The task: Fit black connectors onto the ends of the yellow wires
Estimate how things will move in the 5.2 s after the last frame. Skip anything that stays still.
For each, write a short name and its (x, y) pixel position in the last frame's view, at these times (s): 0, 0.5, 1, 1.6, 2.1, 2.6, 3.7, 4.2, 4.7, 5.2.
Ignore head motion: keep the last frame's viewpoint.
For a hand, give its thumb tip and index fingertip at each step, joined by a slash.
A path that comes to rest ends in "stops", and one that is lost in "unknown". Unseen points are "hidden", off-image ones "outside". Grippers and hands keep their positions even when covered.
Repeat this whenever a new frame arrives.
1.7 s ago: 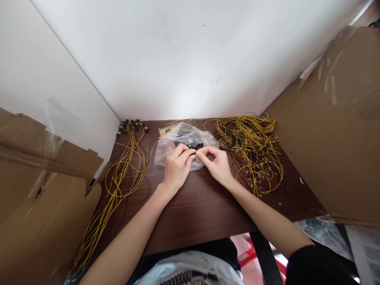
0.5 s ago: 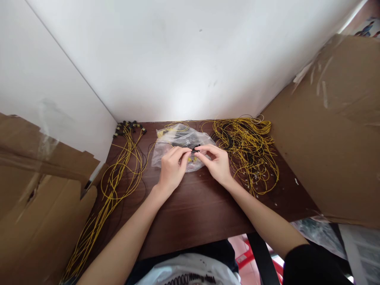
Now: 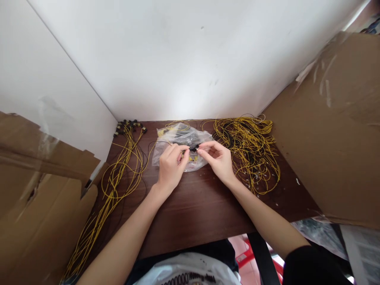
left hand: (188, 151)/(190, 151) (192, 154)/(194, 149) (195, 155)/(196, 150) (193, 155)/(196, 151) (193, 156)/(197, 152) (192, 154)/(196, 152) (193, 155)/(197, 153) (194, 155)/(198, 154) (194, 155)/(198, 154) (194, 155)/(196, 152)
right hand: (198, 152)/(200, 148) (200, 150)/(200, 149) (199, 152)/(198, 150) (198, 152)/(198, 152) stops

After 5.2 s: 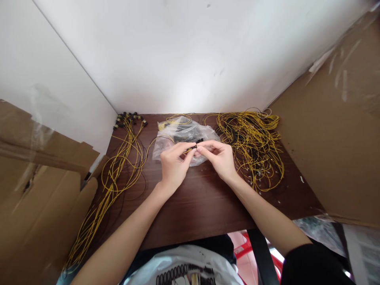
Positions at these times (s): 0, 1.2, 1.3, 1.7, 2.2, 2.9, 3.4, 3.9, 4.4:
small black connector: (198, 143) (199, 146) (199, 145) (206, 139) (205, 139) (195, 150) (196, 155) stops
yellow and black wire lead: (155, 139) (155, 140) (156, 140) (163, 140) (184, 143) (185, 150) (162, 156) stops
left hand: (195, 149)/(198, 146) (197, 151)/(200, 149) (196, 150)/(199, 148) (201, 153)/(198, 136) (191, 143)/(191, 131) (195, 153)/(198, 145) (195, 157)/(198, 155) (195, 158)/(197, 154) (195, 158)/(197, 152)
right hand: (199, 149)/(197, 147) (201, 150)/(198, 151) (200, 149)/(198, 148) (209, 139)/(208, 137) (210, 138)/(207, 135) (196, 152)/(197, 154) (195, 158)/(197, 160) stops

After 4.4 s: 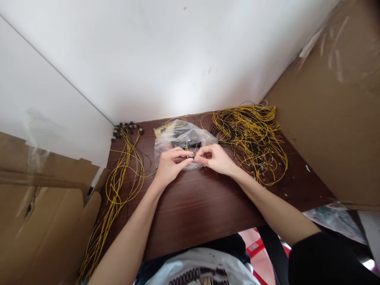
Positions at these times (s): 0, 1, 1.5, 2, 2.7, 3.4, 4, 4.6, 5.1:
small black connector: (194, 158) (192, 150) (193, 152) stops
yellow and black wire lead: (160, 164) (153, 164) (153, 163) (153, 162) (154, 162) (154, 156) (154, 155) stops
right hand: (196, 160)/(198, 163) (196, 151)/(196, 152) (196, 154)/(195, 154) (197, 153)/(196, 155) (198, 156)/(196, 158) (195, 155)/(194, 156) stops

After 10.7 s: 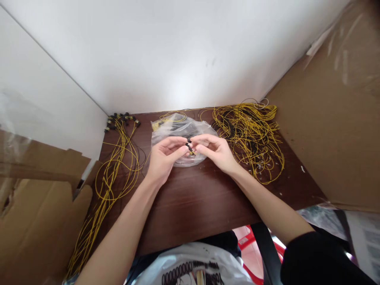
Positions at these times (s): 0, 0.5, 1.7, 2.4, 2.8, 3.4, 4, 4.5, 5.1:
small black connector: (188, 143) (189, 146) (182, 142) (167, 136) (143, 131) (139, 129) (174, 144) (173, 146) (177, 146)
yellow and black wire lead: (149, 152) (150, 159) (189, 151) (195, 157) (194, 142) (191, 125) (193, 192) (193, 195) (193, 197)
left hand: (189, 149)/(187, 142) (190, 150)/(190, 144) (187, 147)/(183, 138) (170, 138)/(166, 129) (145, 135)/(136, 126) (143, 131)/(135, 123) (175, 147)/(174, 138) (176, 149)/(175, 143) (179, 150)/(176, 143)
right hand: (196, 148)/(191, 143) (192, 151)/(191, 152) (192, 153)/(194, 158) (204, 163)/(201, 177) (211, 141)/(211, 156) (240, 121)/(234, 138) (210, 136)/(199, 135) (185, 150)/(187, 151) (184, 153)/(182, 153)

